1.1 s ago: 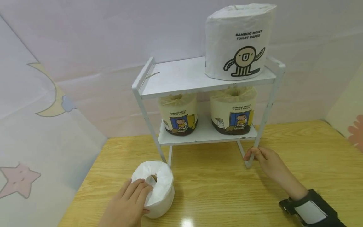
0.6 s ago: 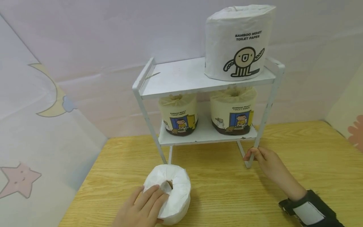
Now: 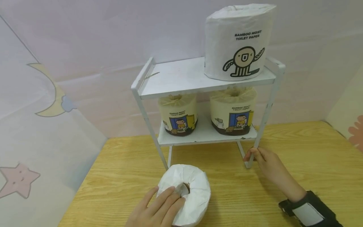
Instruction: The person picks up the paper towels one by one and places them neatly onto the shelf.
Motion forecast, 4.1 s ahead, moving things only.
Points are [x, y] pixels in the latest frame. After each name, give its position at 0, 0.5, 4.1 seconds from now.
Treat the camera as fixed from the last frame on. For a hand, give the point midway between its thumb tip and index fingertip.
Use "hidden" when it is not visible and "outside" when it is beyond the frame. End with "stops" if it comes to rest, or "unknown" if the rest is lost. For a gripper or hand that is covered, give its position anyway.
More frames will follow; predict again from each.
white wrapped toilet paper roll: [184, 195] [187, 187] [162, 99]
left hand: [188, 213] [187, 200] [155, 123]

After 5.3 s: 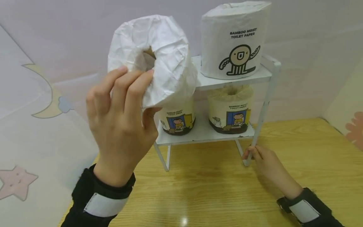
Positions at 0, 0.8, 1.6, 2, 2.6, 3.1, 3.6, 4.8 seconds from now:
white wrapped toilet paper roll: [154, 64] [161, 59] [163, 59] [164, 59] [165, 56] [162, 56] [163, 55] [171, 51]
left hand: [157, 84] [156, 64] [153, 52] [154, 48] [157, 44] [143, 45] [145, 47] [181, 35]

